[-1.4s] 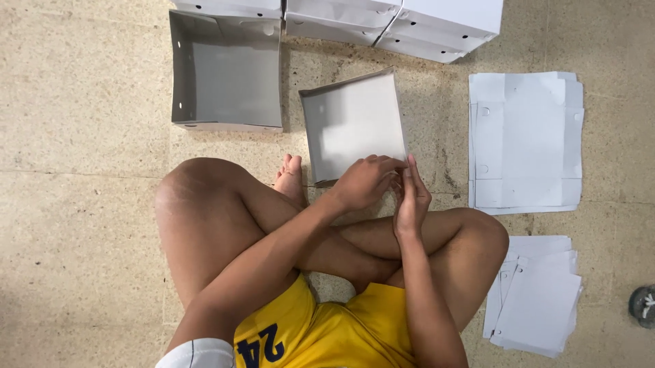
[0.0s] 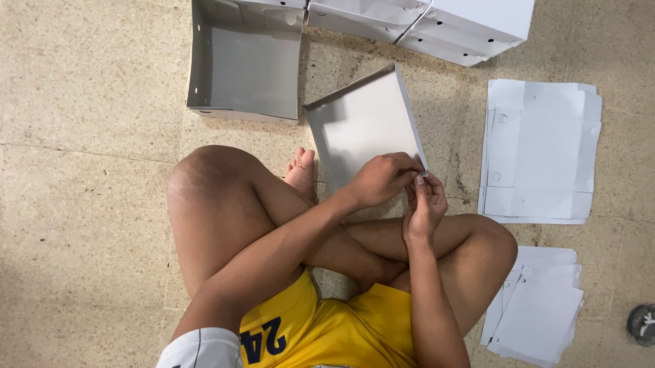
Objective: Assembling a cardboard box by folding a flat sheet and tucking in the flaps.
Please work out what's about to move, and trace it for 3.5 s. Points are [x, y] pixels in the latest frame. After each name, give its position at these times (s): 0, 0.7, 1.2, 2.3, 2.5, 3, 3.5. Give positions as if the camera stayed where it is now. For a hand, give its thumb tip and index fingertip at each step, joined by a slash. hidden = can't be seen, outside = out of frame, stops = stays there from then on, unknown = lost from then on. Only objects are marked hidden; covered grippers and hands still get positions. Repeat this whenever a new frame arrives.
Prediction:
left hand: [415, 174]/[423, 172] [416, 173]/[420, 171] [416, 173]/[420, 170] [415, 171]/[420, 168] [415, 171]/[420, 168] [414, 171]/[419, 168] [399, 187]/[414, 173]

